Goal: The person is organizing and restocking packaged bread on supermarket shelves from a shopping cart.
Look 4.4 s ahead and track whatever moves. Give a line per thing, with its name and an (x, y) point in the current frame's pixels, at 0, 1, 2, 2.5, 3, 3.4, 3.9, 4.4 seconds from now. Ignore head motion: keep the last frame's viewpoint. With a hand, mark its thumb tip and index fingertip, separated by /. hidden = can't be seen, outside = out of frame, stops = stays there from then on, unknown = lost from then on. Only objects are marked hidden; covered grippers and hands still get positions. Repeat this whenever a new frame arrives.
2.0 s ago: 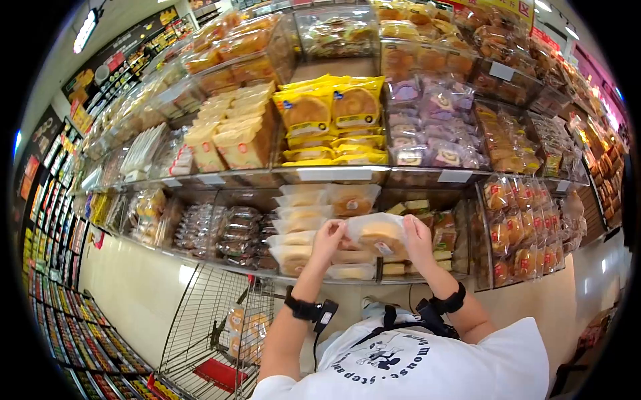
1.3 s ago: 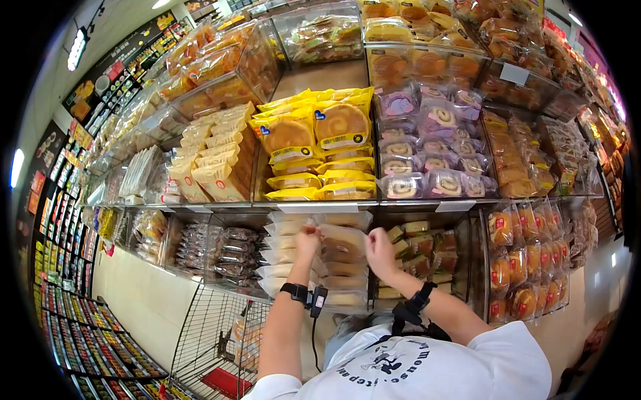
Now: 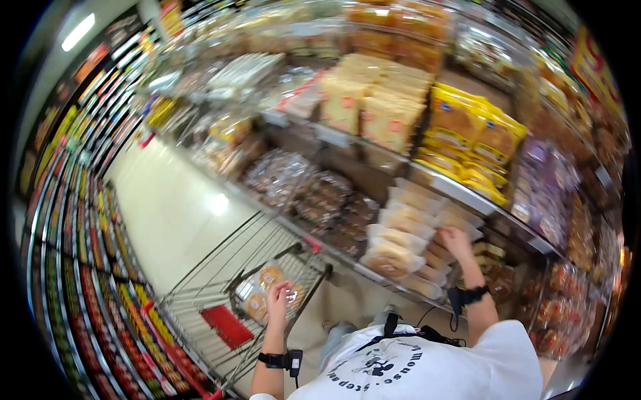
round bread in translucent white wrapper: (270, 277) (270, 277) (255, 276) (234, 295) (272, 323) (383, 320) (474, 268) (455, 234)
left hand: (284, 289)/(287, 283) (236, 311)/(238, 311) (255, 282)/(258, 282) (209, 289)/(216, 296) (237, 313)/(247, 318) (356, 302)/(360, 308) (466, 252)/(457, 251) (442, 213)/(433, 217)
right hand: (444, 233)/(445, 229) (268, 270)/(273, 270) (260, 270)/(261, 269) (248, 287)/(248, 286) (297, 310)/(304, 316) (410, 327)/(406, 337) (487, 280)/(484, 284) (477, 235)/(472, 238)

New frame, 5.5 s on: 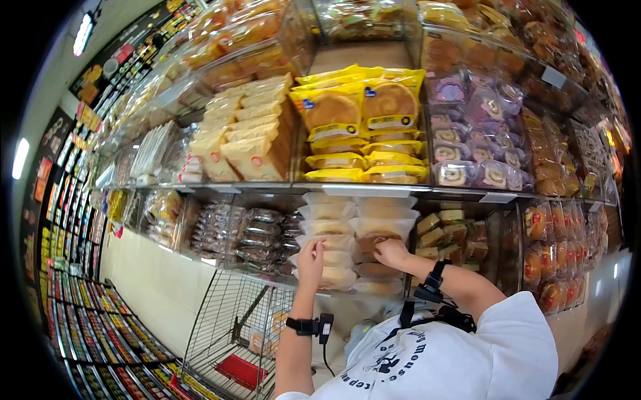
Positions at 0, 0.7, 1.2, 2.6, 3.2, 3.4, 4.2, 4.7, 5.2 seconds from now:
round bread in translucent white wrapper: (281, 323) (281, 323) (281, 323) (245, 325) (210, 396) outside (376, 323) (380, 255) (380, 246)
left hand: (320, 243)/(322, 240) (255, 379)/(256, 375) (228, 371)/(231, 368) (233, 328)/(238, 331) (189, 389)/(192, 392) (192, 390)/(194, 393) (352, 308)/(345, 303) (354, 238)/(350, 239) (351, 231)/(345, 233)
right hand: (376, 252)/(378, 252) (287, 347)/(291, 341) (234, 337)/(239, 338) (235, 313)/(238, 313) (203, 380)/(212, 384) (210, 386)/(219, 391) (395, 327)/(400, 338) (401, 243)/(408, 246) (382, 270)/(380, 260)

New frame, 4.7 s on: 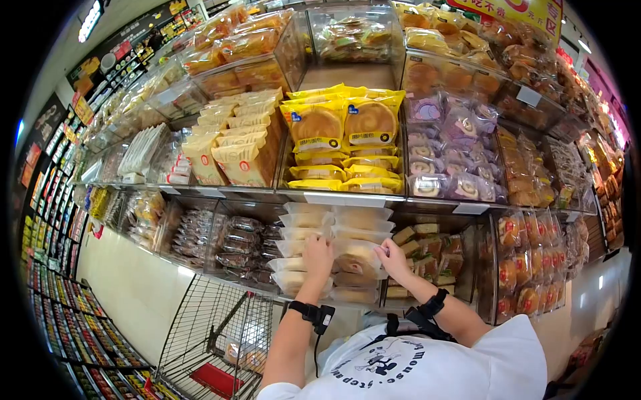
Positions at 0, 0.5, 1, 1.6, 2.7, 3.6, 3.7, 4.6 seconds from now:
left hand: (332, 244)/(328, 245) (329, 238)/(324, 239) (328, 241)/(322, 241) (324, 238)/(317, 239) (331, 242)/(325, 242) (283, 279)/(283, 278) (263, 303)/(263, 302) (203, 386)/(205, 384)
right hand: (377, 249)/(384, 252) (358, 274)/(357, 264) (356, 274)/(356, 269) (371, 278)/(374, 273) (381, 261)/(383, 258) (348, 293)/(354, 291) (345, 309)/(349, 307) (209, 361)/(214, 360)

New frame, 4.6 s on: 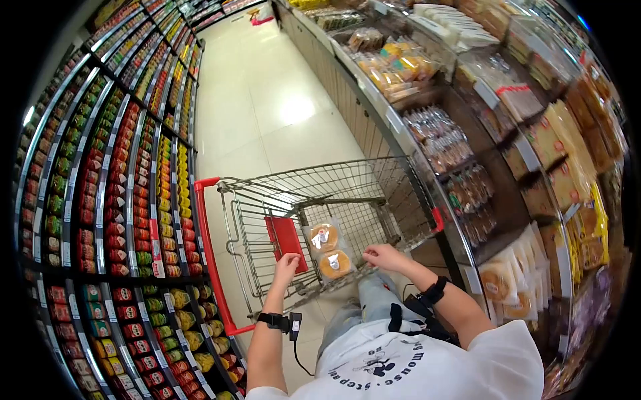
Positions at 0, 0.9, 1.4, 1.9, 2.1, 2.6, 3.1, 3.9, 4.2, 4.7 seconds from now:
round bread in translucent white wrapper: (324, 237) (322, 235) (317, 217) (320, 225) (325, 300) (406, 382) (494, 370) (532, 321) (541, 319) (545, 318)
left hand: (297, 258)/(299, 256) (314, 257)/(315, 257) (301, 228)/(300, 230) (283, 218)/(282, 231) (285, 281)/(288, 295) (362, 338)/(366, 342) (494, 337)/(488, 338) (532, 290)/(529, 290) stops
right hand: (365, 256)/(366, 257) (336, 226)/(340, 226) (333, 208)/(335, 208) (354, 226)/(356, 226) (360, 287)/(367, 289) (441, 361)/(431, 366) (500, 377)/(494, 380) (536, 324)/(533, 325) (531, 334)/(533, 331) (538, 330)/(540, 328)

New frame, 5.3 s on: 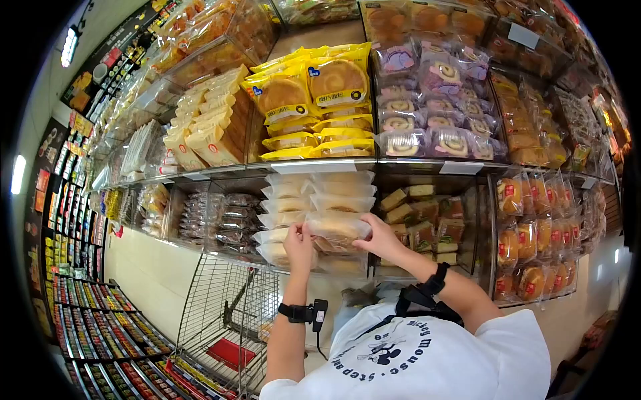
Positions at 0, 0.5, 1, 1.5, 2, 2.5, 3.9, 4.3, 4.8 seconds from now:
round bread in translucent white wrapper: (337, 229) (340, 241) (344, 239) stops
round bread in translucent white wrapper: (267, 332) (267, 332) (267, 332) (267, 332) (267, 332) (267, 331) (208, 345) (305, 349) (317, 288)
left hand: (305, 226)/(306, 228) (314, 232)/(314, 233) (303, 244)/(296, 233) (275, 288)/(258, 276) (213, 336)/(214, 332) (261, 342)/(260, 341) (179, 337)/(184, 343) (275, 341)/(275, 338) (288, 276)/(290, 273)
right hand: (357, 242)/(362, 222) (367, 235)/(371, 228) (333, 263)/(326, 258) (324, 286)/(329, 283) (209, 318)/(212, 320) (255, 321)/(259, 315) (215, 351)/(212, 341) (316, 358)/(320, 353) (328, 313)/(333, 307)

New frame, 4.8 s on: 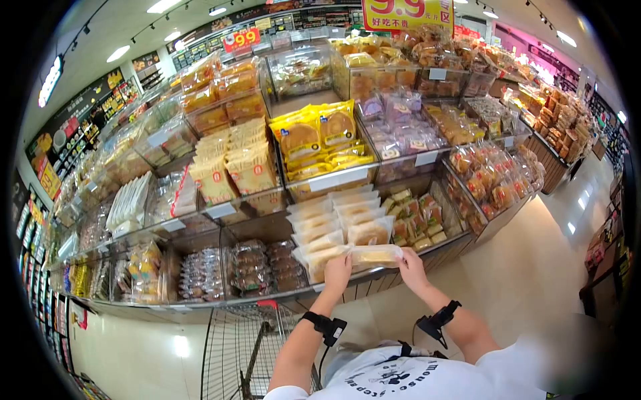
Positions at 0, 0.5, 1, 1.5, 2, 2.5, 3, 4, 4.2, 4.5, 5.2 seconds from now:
round bread in translucent white wrapper: (375, 257) (374, 249) (373, 244) (373, 240) (395, 288) stops
clear plastic display bin: (340, 233) (340, 233) (334, 243) (329, 250) (336, 281) (353, 291) (351, 287) (321, 175) (322, 142) (305, 107) (312, 83)
left hand: (350, 255)/(347, 258) (355, 238)/(353, 240) (331, 280)/(332, 278) (345, 274)/(350, 274) (352, 310)/(356, 311) (361, 330)/(365, 328) (360, 325)/(362, 325) (313, 235)/(318, 238) (300, 168)/(308, 177) (258, 115)/(266, 118) (289, 109)/(292, 110)
right hand: (399, 257)/(398, 253) (395, 244)/(396, 237) (376, 249)/(365, 234) (395, 229)/(389, 214) (419, 209)/(415, 202) (373, 232)/(368, 233) (365, 236)/(362, 236) (367, 85)/(359, 87) (364, 50)/(355, 52) (336, 27)/(329, 31) (312, 25)/(307, 30)

